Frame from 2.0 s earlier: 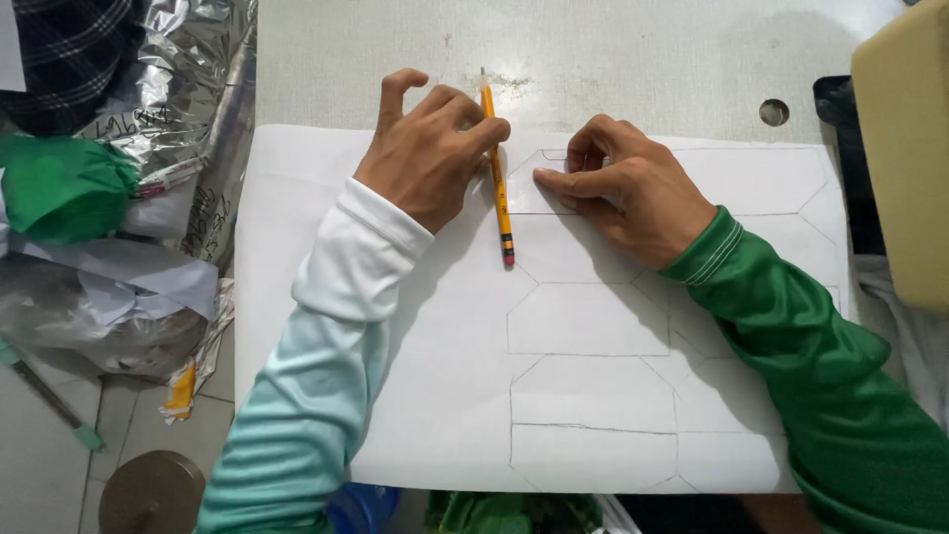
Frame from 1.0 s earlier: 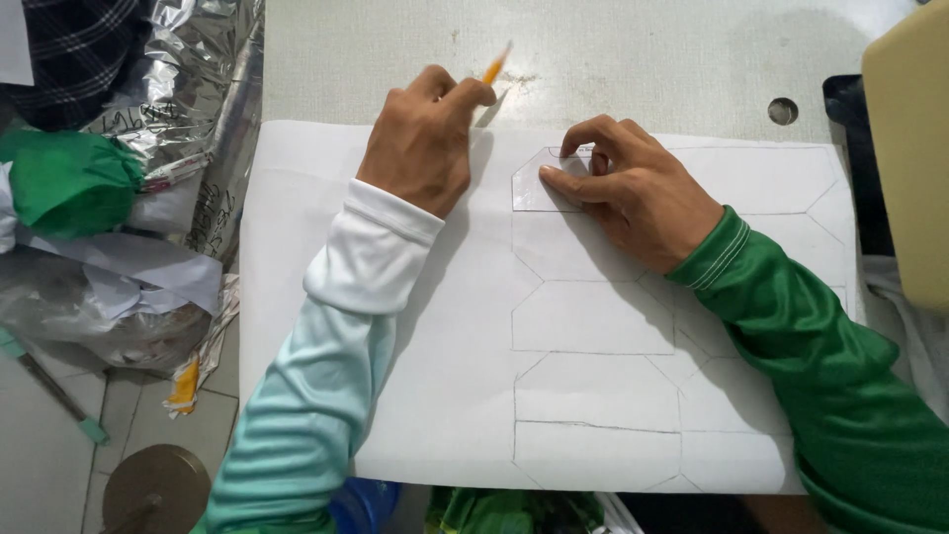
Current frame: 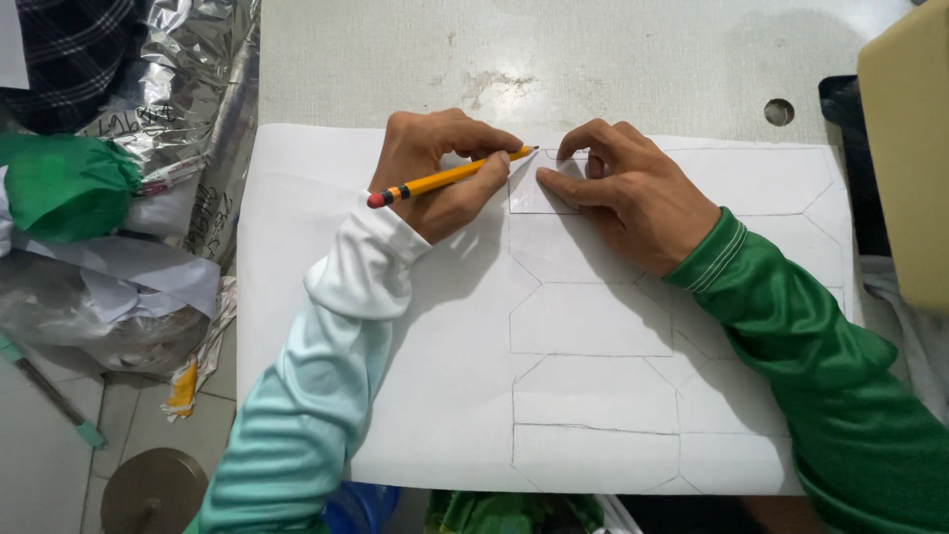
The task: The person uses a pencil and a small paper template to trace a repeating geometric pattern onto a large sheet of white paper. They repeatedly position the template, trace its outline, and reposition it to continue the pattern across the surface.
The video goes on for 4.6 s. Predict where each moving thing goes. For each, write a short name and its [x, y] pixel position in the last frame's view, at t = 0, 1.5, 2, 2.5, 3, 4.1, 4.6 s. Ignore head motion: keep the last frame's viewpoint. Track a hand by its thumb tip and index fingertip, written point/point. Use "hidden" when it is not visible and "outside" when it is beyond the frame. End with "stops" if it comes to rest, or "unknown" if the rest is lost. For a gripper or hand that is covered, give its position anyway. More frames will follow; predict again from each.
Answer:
yellow pencil: [451, 175] [426, 190] [461, 174] [425, 190] [425, 188] [470, 265] [483, 306]
left hand: [503, 155]/[525, 150] [480, 182]/[499, 181] [510, 159]/[528, 156] [476, 180]/[493, 187] [476, 181]/[493, 184] [493, 217]/[490, 217] [495, 254]/[493, 249]
right hand: [560, 191]/[535, 184] [566, 187]/[533, 182] [556, 191]/[534, 186] [565, 191]/[528, 186] [594, 189]/[520, 195] [558, 196]/[517, 197] [564, 190]/[518, 198]

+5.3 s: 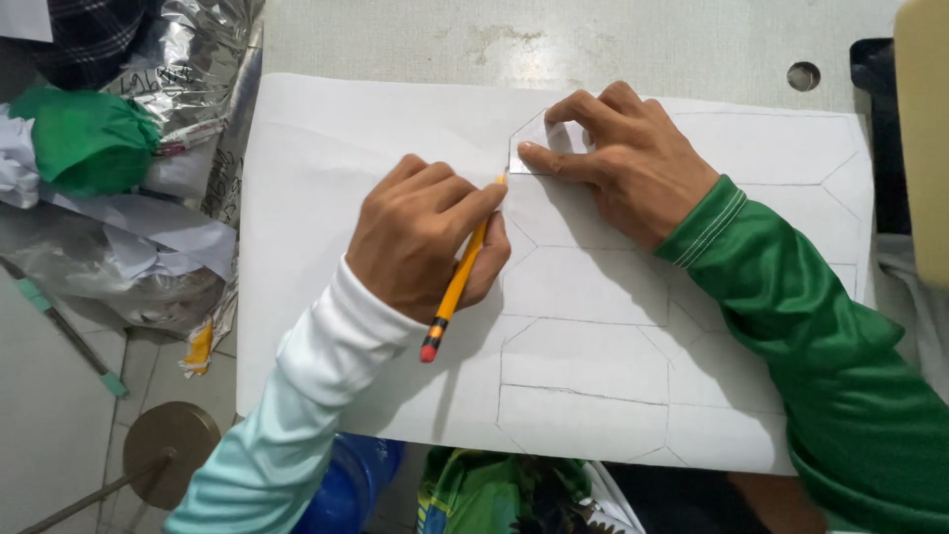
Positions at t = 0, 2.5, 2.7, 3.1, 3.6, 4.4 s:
yellow pencil: [464, 268] [407, 250] [405, 253] [391, 236] [389, 155] [397, 225]
small paper template: [583, 144] [722, 330] [722, 330] [694, 323] [655, 227] [669, 196]
large white paper sheet with traced pattern: [541, 271] [541, 257] [540, 260] [547, 254] [551, 175] [517, 165]
left hand: [487, 207]/[498, 195] [451, 235]/[430, 188] [447, 237]/[424, 188] [440, 231]/[396, 170] [439, 147]/[368, 86] [458, 247]/[383, 150]

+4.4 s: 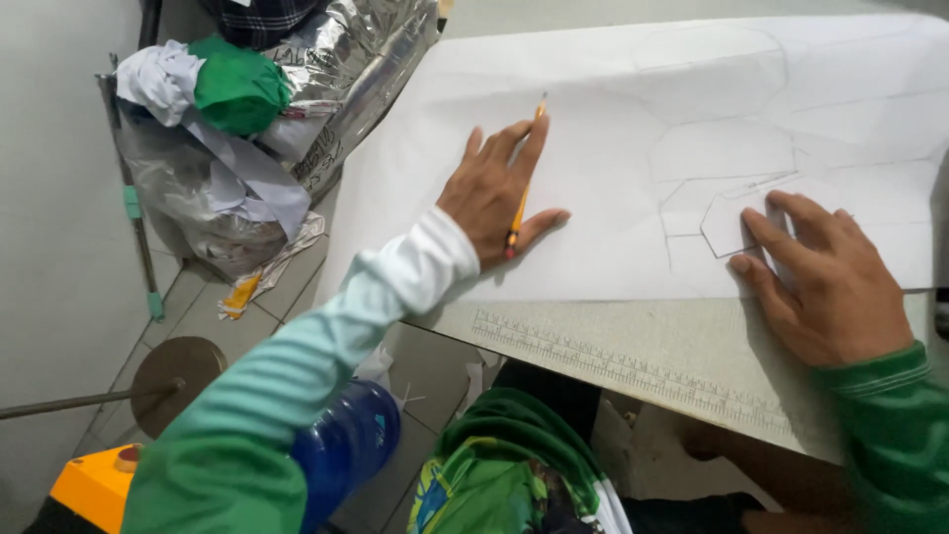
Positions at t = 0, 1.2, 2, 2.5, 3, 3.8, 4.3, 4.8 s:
yellow pencil: [526, 178] [504, 220] [503, 121] [516, 146] [603, 45] [449, 107] [525, 150] [530, 158]
small paper template: [764, 215] [761, 246] [786, 262] [792, 260] [774, 279] [753, 215] [785, 240] [619, 243]
large white paper sheet with traced pattern: [630, 166] [603, 199] [517, 150] [525, 132] [626, 104] [581, 108] [612, 152] [614, 170]
left hand: [568, 213]/[542, 112] [540, 246]/[545, 169] [530, 127]/[493, 117] [543, 200]/[555, 104] [626, 34]/[570, 4] [485, 122]/[443, 49] [549, 177]/[524, 96] [579, 213]/[532, 106]
right hand: [742, 267]/[750, 219] [711, 316]/[740, 245] [777, 292]/[785, 257] [778, 285]/[823, 223] [713, 320]/[797, 195] [712, 252]/[765, 147] [732, 289]/[777, 173] [594, 285]/[611, 202]

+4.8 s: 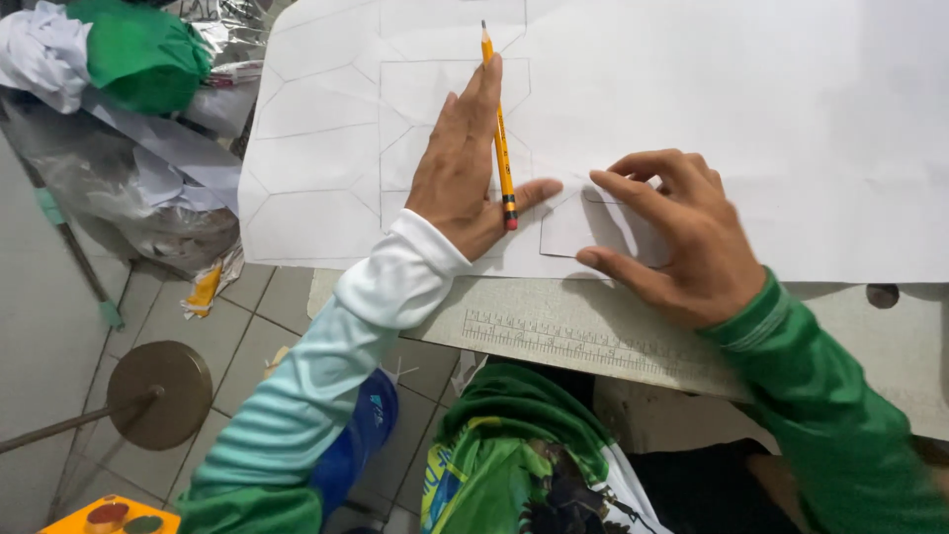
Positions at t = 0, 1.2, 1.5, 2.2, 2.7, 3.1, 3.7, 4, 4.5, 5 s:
small paper template: [611, 220] [608, 245] [618, 227] [644, 217] [609, 238] stops
left hand: [561, 187]/[493, 63] [546, 241]/[505, 74] [546, 222]/[501, 70] [547, 180]/[495, 63] [552, 208]/[494, 67] [552, 230]/[495, 63] [545, 214]/[495, 63] stops
right hand: [587, 270]/[598, 172] [667, 267]/[650, 214] [660, 264]/[666, 228] [640, 270]/[651, 196] [580, 265]/[598, 204] [569, 273]/[596, 205] [607, 270]/[604, 229] stops

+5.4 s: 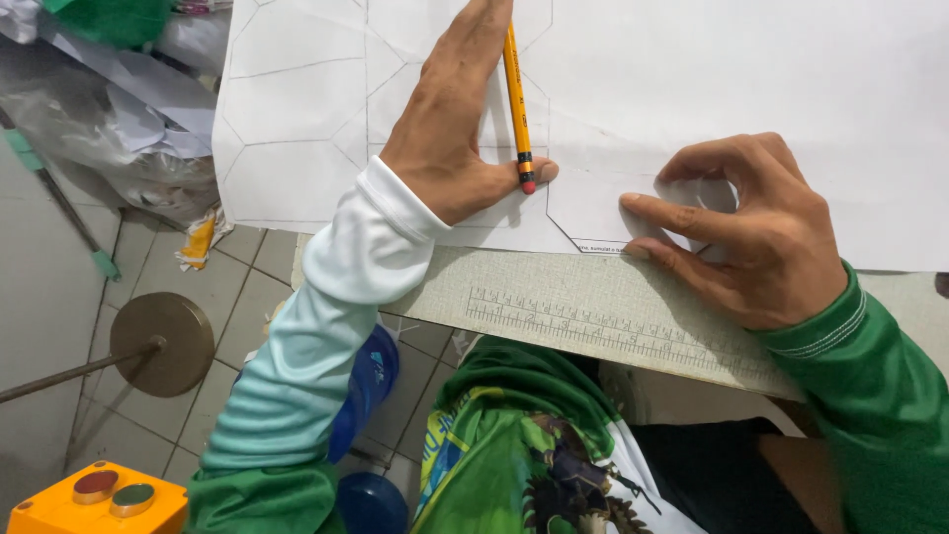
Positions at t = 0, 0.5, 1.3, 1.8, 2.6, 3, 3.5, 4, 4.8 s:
left hand: [550, 171]/outside [551, 172]/outside [553, 164]/outside [566, 152]/outside [556, 171]/[517, 10] [560, 171]/[513, 1] [562, 170]/[514, 17] [556, 170]/[514, 20] [556, 172]/[514, 32]
right hand: [632, 250]/[632, 201] [642, 229]/[628, 201] [640, 231]/[625, 203] [641, 228]/[626, 202] [639, 223]/[625, 203] [644, 229]/[628, 201] [644, 224]/[630, 194] [643, 229]/[634, 194] [640, 227]/[593, 219]

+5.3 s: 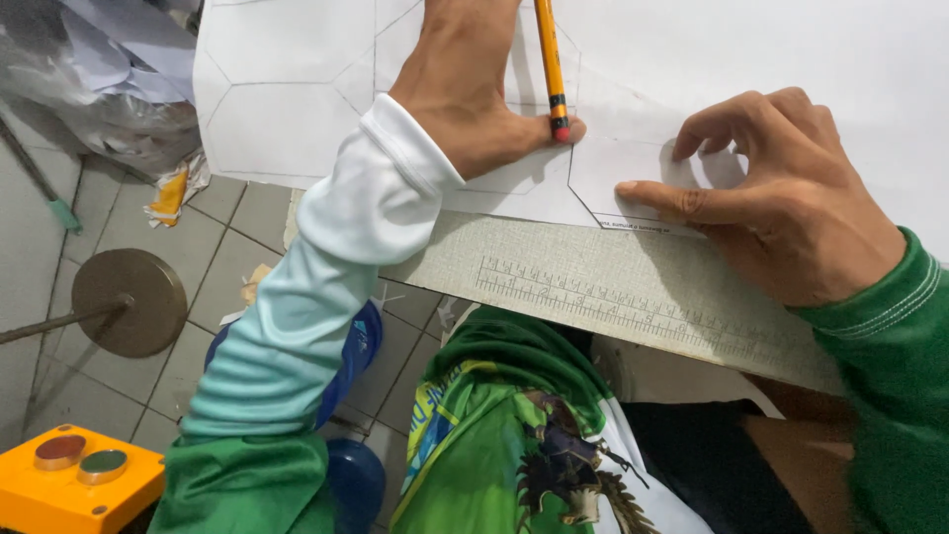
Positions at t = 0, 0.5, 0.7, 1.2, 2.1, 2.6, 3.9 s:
yellow pencil: [556, 34] [565, 33] [568, 33] [660, 64] [679, 148] [711, 162] outside
small paper template: [657, 185] [663, 185] [664, 185] [663, 185] [673, 186] [671, 185] [681, 175]
right hand: [671, 196]/[622, 189] [682, 187]/[620, 188] [692, 180]/[625, 188] [681, 191]/[665, 176] [686, 196]/[685, 168] [688, 195]/[690, 168] outside

